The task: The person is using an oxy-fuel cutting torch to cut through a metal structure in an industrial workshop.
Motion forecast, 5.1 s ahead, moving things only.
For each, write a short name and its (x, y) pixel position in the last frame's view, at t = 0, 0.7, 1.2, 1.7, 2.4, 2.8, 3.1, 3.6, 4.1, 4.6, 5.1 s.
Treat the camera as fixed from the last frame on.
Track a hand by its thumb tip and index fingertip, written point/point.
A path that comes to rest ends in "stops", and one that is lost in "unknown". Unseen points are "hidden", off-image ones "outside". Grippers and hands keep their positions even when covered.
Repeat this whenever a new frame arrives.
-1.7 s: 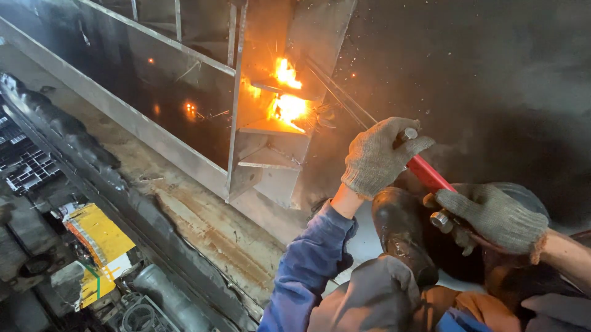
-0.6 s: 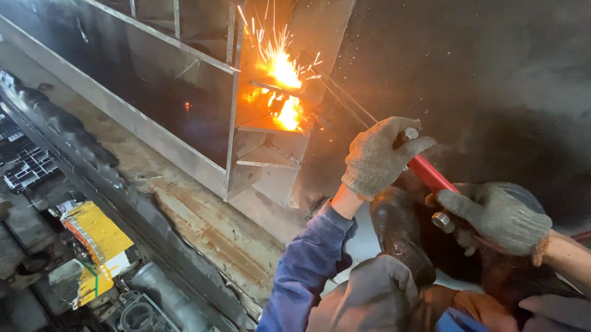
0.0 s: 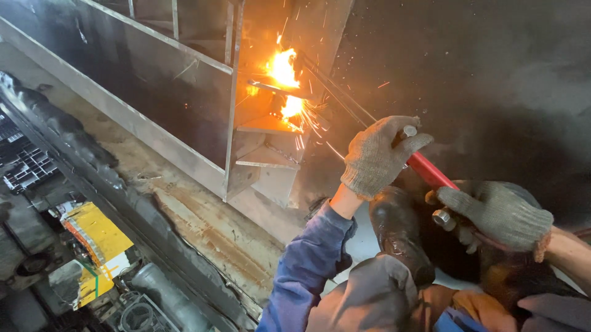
left hand: (426, 141)/(415, 122) (421, 137)/(417, 119) (421, 137)/(417, 119) (427, 136)/(413, 119) (418, 132)/(417, 117) (420, 134)/(414, 117) (424, 135)/(414, 120) (428, 137)/(413, 121) (429, 139)/(413, 120) (428, 138)/(411, 119) (424, 136)/(414, 119)

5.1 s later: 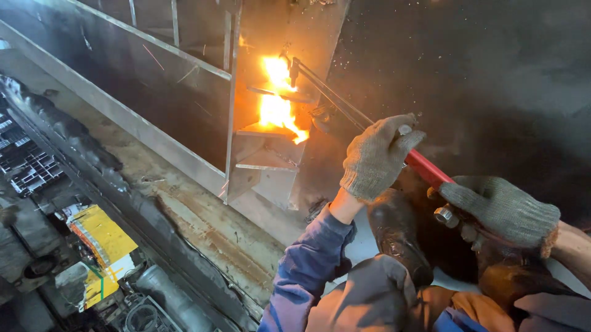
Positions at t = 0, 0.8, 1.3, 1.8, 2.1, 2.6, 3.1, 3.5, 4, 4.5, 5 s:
right hand: (440, 186)/(442, 203) (451, 196)/(449, 202) unknown

